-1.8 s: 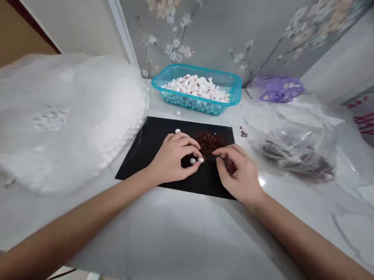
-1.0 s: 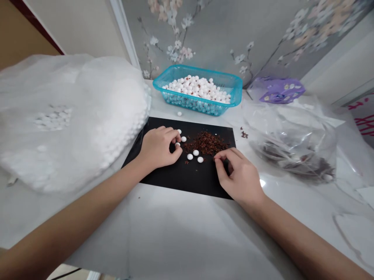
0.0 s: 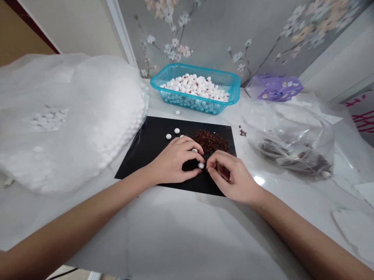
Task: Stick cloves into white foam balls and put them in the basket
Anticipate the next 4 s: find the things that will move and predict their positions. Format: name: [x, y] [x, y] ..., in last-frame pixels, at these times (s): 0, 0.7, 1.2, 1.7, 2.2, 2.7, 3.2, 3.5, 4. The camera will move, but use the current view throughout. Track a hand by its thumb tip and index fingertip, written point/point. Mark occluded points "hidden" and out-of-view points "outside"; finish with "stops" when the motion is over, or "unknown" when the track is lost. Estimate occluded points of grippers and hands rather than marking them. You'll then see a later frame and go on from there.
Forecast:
right hand: [210, 170]/[211, 173] [209, 167]/[209, 172] [212, 164]/[209, 165] [212, 171]/[207, 170] [211, 166]/[210, 165] [212, 164]/[207, 160] [210, 166]/[205, 167] [211, 169]/[204, 169] [215, 177]/[202, 175]

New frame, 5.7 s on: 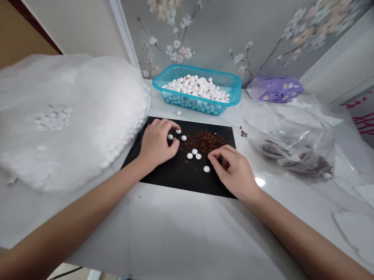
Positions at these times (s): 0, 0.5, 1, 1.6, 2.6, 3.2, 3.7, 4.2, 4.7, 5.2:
white foam ball: [170, 137] [177, 132] [205, 157] [205, 159] [206, 162] [206, 161] [206, 161] [206, 160] [216, 163] [216, 163]
left hand: [174, 139]/[179, 133] [177, 135]/[177, 134] [206, 159]/[205, 157] [202, 161]/[207, 156] [205, 163]/[210, 152] [205, 163]/[208, 154] [205, 163]/[208, 154] [202, 161]/[208, 150] [198, 161]/[206, 153] [193, 152]/[201, 148]
right hand: [212, 157]/[210, 161] [213, 155]/[213, 159] [217, 153]/[219, 160] [211, 158]/[215, 163] [209, 158]/[214, 164] [208, 158]/[214, 165] [206, 158]/[210, 163] [208, 158]/[213, 163] [213, 156]/[214, 162] [214, 154]/[216, 161]

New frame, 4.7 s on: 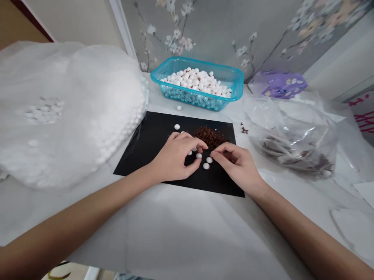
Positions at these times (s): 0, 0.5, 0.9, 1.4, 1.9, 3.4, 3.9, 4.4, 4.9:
white foam ball: [177, 127] [177, 127] [178, 127] [178, 128] [201, 150] [216, 183] [203, 164] stops
left hand: [197, 158]/[206, 150] [192, 148]/[200, 145] [175, 132]/[179, 126] [178, 130]/[179, 126] [202, 154]/[202, 148] [215, 183]/[216, 182] [202, 167]/[203, 164] [201, 166]/[198, 158] [200, 167]/[199, 159]
right hand: [212, 153]/[214, 158] [214, 151]/[215, 158] [223, 152]/[220, 146] [223, 150]/[222, 146] [222, 148]/[220, 147] [220, 150]/[219, 149] [214, 157]/[209, 156] [210, 159]/[205, 161] [210, 161]/[205, 162]

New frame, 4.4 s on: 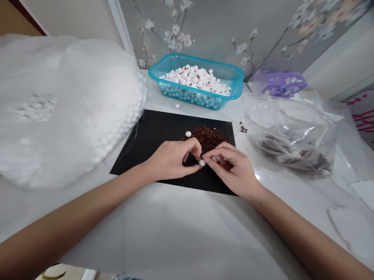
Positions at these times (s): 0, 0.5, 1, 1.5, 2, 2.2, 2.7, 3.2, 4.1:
white foam ball: [202, 163] [202, 163] [201, 163] [201, 163] [202, 162] [208, 173] stops
white foam ball: [188, 134] [188, 134] [188, 134] [188, 134] [188, 134] [188, 134] [188, 136] [190, 139] [200, 159]
left hand: [200, 166]/[197, 157] [199, 166]/[197, 158] [199, 166]/[197, 159] [199, 167]/[197, 159] [198, 165]/[200, 158] [193, 156]/[200, 149] [187, 137]/[190, 137] [189, 140]/[190, 134] [198, 162]/[205, 149]
right hand: [208, 159]/[203, 160] [208, 161]/[203, 161] [208, 162]/[204, 163] [209, 166]/[204, 168] [216, 156]/[209, 158] [221, 148]/[217, 144] [217, 149]/[215, 149] [216, 150]/[215, 152] [210, 158]/[206, 159]

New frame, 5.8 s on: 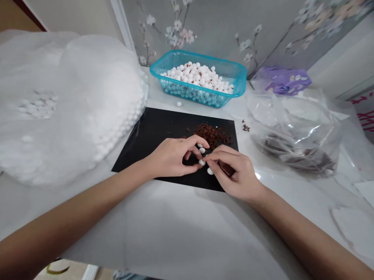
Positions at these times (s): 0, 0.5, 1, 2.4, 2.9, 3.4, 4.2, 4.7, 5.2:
white foam ball: [191, 145] [191, 145] [191, 145] [191, 145] [191, 145] [192, 148] [195, 153] [197, 154] [198, 155]
white foam ball: [199, 144] [199, 144] [199, 144] [199, 144] [199, 144] [199, 144] [199, 144] [199, 144] [205, 158]
left hand: [199, 166]/[205, 149] [200, 166]/[205, 150] [199, 166]/[206, 149] [192, 149]/[200, 147] [185, 146]/[196, 144] [201, 154]/[200, 153] [188, 156]/[201, 151] [198, 159]/[204, 154] [201, 156]/[204, 158]
right hand: [211, 163]/[203, 164] [211, 165]/[203, 165] [211, 166]/[201, 167] [224, 146]/[218, 150] [225, 146]/[219, 151] [224, 145]/[219, 150] [223, 148]/[217, 152] stops

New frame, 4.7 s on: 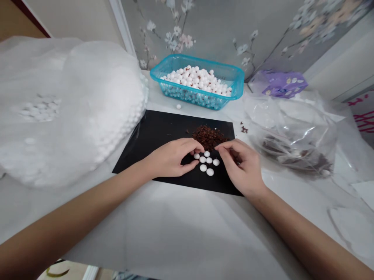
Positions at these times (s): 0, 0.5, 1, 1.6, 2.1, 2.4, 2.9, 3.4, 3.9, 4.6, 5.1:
white foam ball: [210, 172] [210, 172] [210, 172] [210, 172] [210, 172] [210, 172] [210, 172] [210, 172] [199, 169] [192, 168] hidden
handful of white foam balls: hidden hidden hidden [208, 160] [207, 151] [207, 145] [179, 124] hidden hidden [195, 165] hidden
few white foam balls: hidden hidden hidden hidden hidden hidden [198, 160] [199, 158] [213, 145] [207, 159] [201, 151]
left hand: [197, 160]/[203, 155] [200, 157]/[203, 159] [200, 160]/[206, 155] [214, 180]/[215, 154] [220, 165]/[220, 156] [218, 147]/[213, 150] [183, 120]/[183, 124] [200, 160]/[185, 162] [204, 175]/[190, 172] [202, 152]/[202, 159] unknown
right hand: [222, 149]/[217, 153] [220, 150]/[214, 152] [219, 151]/[213, 154] [224, 143]/[218, 150] [226, 141]/[219, 148] [228, 140]/[219, 147] [195, 166]/[194, 155] [200, 162]/[198, 159] [213, 147]/[210, 147] [205, 162]/[199, 153] [209, 155]/[199, 145]

